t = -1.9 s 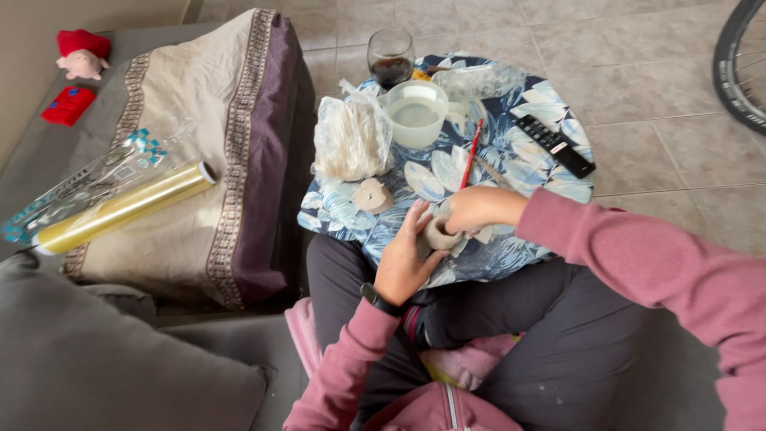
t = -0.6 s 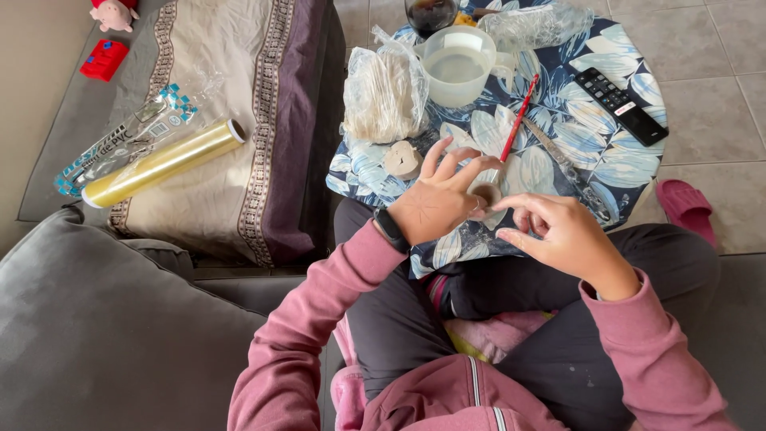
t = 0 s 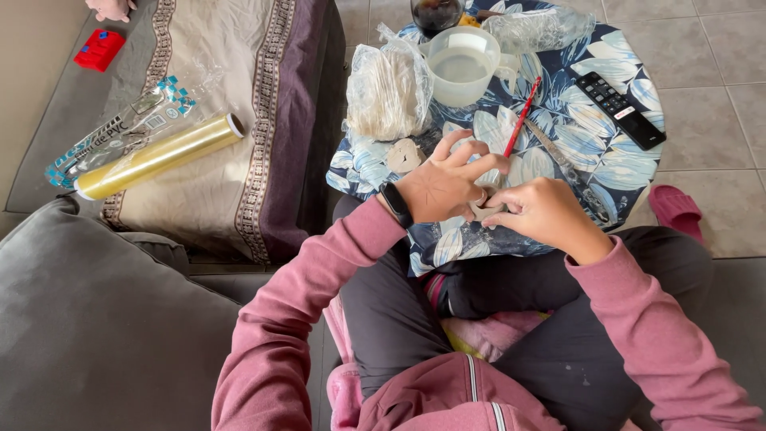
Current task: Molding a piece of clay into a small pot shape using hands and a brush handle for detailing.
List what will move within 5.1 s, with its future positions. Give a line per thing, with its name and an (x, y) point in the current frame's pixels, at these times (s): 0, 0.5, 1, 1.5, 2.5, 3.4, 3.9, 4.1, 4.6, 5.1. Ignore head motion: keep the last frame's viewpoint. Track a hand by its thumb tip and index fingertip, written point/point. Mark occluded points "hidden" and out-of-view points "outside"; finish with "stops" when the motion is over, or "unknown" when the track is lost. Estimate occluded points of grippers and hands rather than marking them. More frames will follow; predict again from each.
left hand: (467, 217)/(471, 195) (483, 236)/(469, 193) (460, 222)/(469, 200) (486, 217)/(476, 199) (483, 217)/(475, 199) (461, 224)/(474, 201) (498, 244)/(472, 130) (500, 233)/(479, 141) (496, 224)/(466, 135) (495, 228)/(486, 144)
right hand: (492, 222)/(494, 211) (529, 205)/(505, 185) (485, 228)/(489, 201) (473, 223)/(492, 204) (480, 230)/(493, 203) (484, 224)/(494, 209) (494, 217)/(494, 175) (487, 215)/(479, 179) (486, 234)/(466, 204) (506, 229)/(491, 203)

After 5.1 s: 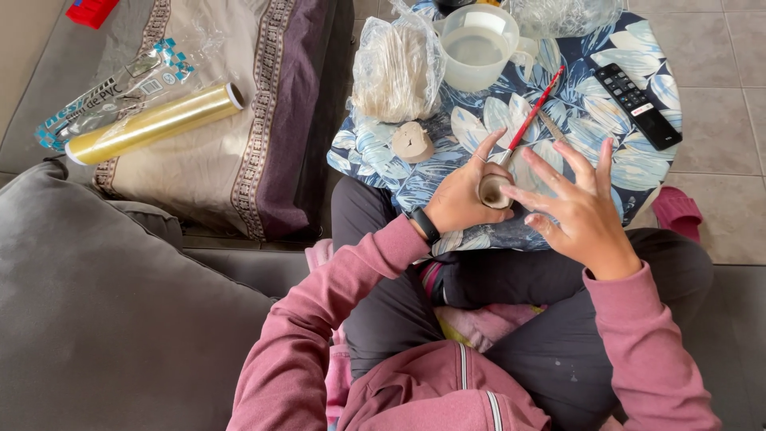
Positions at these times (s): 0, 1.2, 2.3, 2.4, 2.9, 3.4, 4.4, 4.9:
left hand: (505, 216)/(502, 128) (486, 226)/(501, 148) (486, 192)/(495, 142) (484, 186)/(496, 142) (462, 161)/(487, 134) (498, 219)/(499, 169) (483, 188)/(491, 178) (476, 188)/(488, 160)
right hand: (518, 218)/(504, 190) (484, 247)/(513, 197) (508, 236)/(506, 190) (504, 240)/(500, 194) (495, 217)/(484, 180) (511, 224)/(495, 195) (479, 234)/(472, 198) (511, 195)/(485, 174)

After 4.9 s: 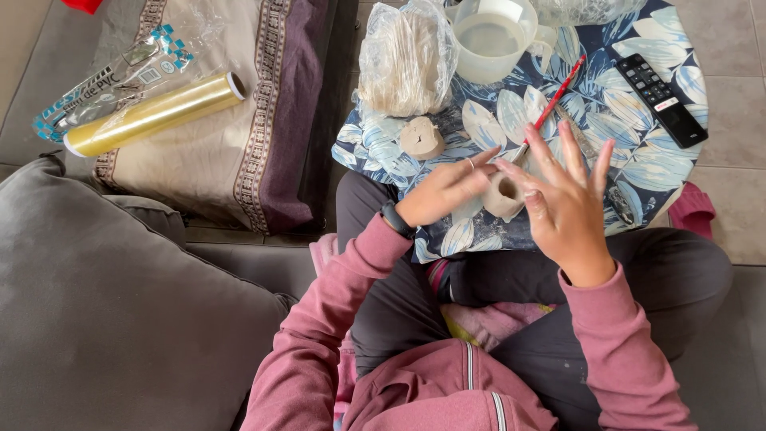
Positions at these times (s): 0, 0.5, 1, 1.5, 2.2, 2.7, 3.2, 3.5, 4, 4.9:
left hand: (485, 182)/(498, 149) (515, 208)/(499, 160) (515, 212)/(502, 166) (530, 231)/(499, 138) (531, 230)/(490, 139) (441, 187)/(461, 152) (465, 195)/(469, 169) (506, 245)/(495, 154) (520, 231)/(508, 147) (511, 242)/(495, 146)
right hand: (524, 191)/(495, 165) (504, 210)/(488, 180) (550, 203)/(505, 203) (551, 187)/(511, 196) (557, 205)/(511, 192) (488, 210)/(506, 198) (483, 215)/(512, 199) (501, 221)/(516, 202) (508, 227)/(521, 200) (499, 230)/(518, 213)

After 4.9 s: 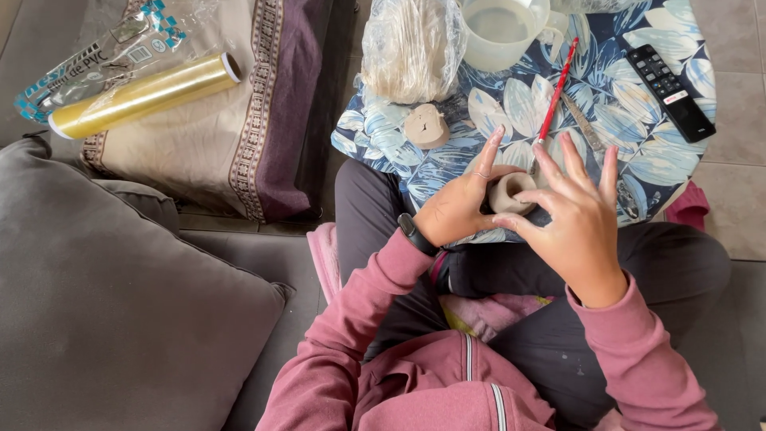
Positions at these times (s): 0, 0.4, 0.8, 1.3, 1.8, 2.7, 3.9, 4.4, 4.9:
small clay pot: (513, 194) (513, 198) (512, 196) (516, 200) (520, 196) (518, 199) (528, 193) (474, 203) (488, 225)
left hand: (511, 231)/(499, 131) (507, 222)/(500, 142) (514, 217)/(493, 138) (514, 240)/(528, 178) (506, 223)/(499, 184) (489, 213)/(494, 161) (440, 185)/(460, 155) (453, 165)/(484, 173) (490, 230)/(498, 172)
right hand: (501, 219)/(521, 202) (500, 211)/(516, 213) (496, 199)/(510, 201) (503, 221)/(522, 197) (503, 210)/(522, 198) (607, 179)/(576, 121) (502, 210)/(547, 155) (489, 237)/(514, 181) (491, 212)/(496, 185)

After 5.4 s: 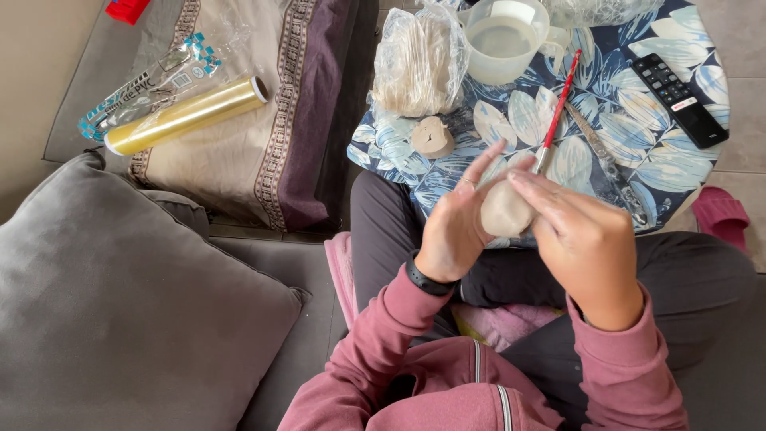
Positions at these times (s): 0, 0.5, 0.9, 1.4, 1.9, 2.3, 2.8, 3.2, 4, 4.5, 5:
small clay pot: (506, 208) (485, 217) (500, 228) (512, 206) (481, 209) (494, 224) (479, 215) (469, 205) (512, 201) (523, 198) (521, 197)
left hand: (480, 193)/(506, 143) (463, 205)/(477, 141) (485, 226)/(480, 147) (492, 186)/(510, 163) (461, 194)/(478, 160) (477, 215)/(487, 156) (462, 192)/(464, 160) (465, 197)/(462, 165) (495, 193)/(511, 172) (529, 224)/(468, 166) (501, 200)/(486, 146)
right hand: (542, 207)/(515, 178) (498, 232)/(506, 174) (507, 231)/(497, 191) (537, 209)/(519, 179) (499, 216)/(501, 170) (501, 221)/(486, 192) (498, 210)/(497, 195) (480, 214)/(466, 194) (525, 209)/(524, 162) (513, 209)/(506, 172) (523, 204)/(517, 173)

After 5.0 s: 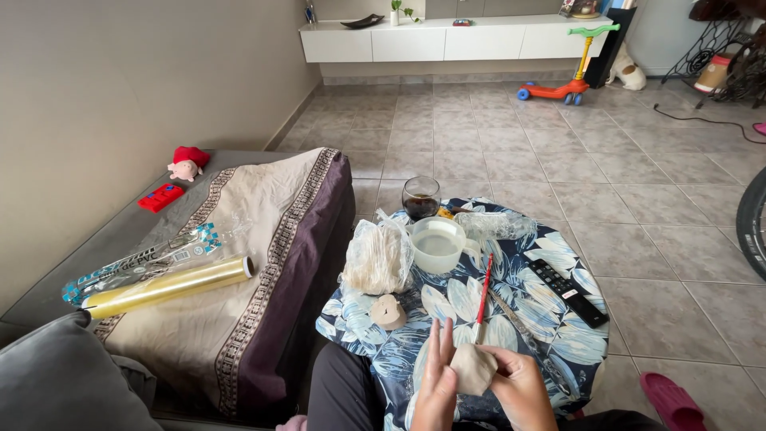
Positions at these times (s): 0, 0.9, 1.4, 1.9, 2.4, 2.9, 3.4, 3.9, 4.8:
small clay pot: (473, 369) (435, 348) (455, 350) (460, 356) (442, 369) (449, 371) (443, 378) (462, 387) (470, 389)
left hand: (453, 367)/(441, 324) (420, 335)/(418, 296) (426, 340)/(416, 304) (430, 341)/(449, 319) (428, 334)/(448, 337) (408, 342)/(442, 335) (403, 344)/(439, 344) (422, 358)/(459, 351) (441, 354)/(461, 360)
right hand: (478, 377)/(469, 349) (458, 352)/(445, 325) (461, 354)/(455, 321) (468, 352)/(461, 329) (457, 389)/(456, 340) (475, 414)/(444, 344) outside/(447, 400) (515, 420)/(461, 343) (565, 384)/(486, 367)

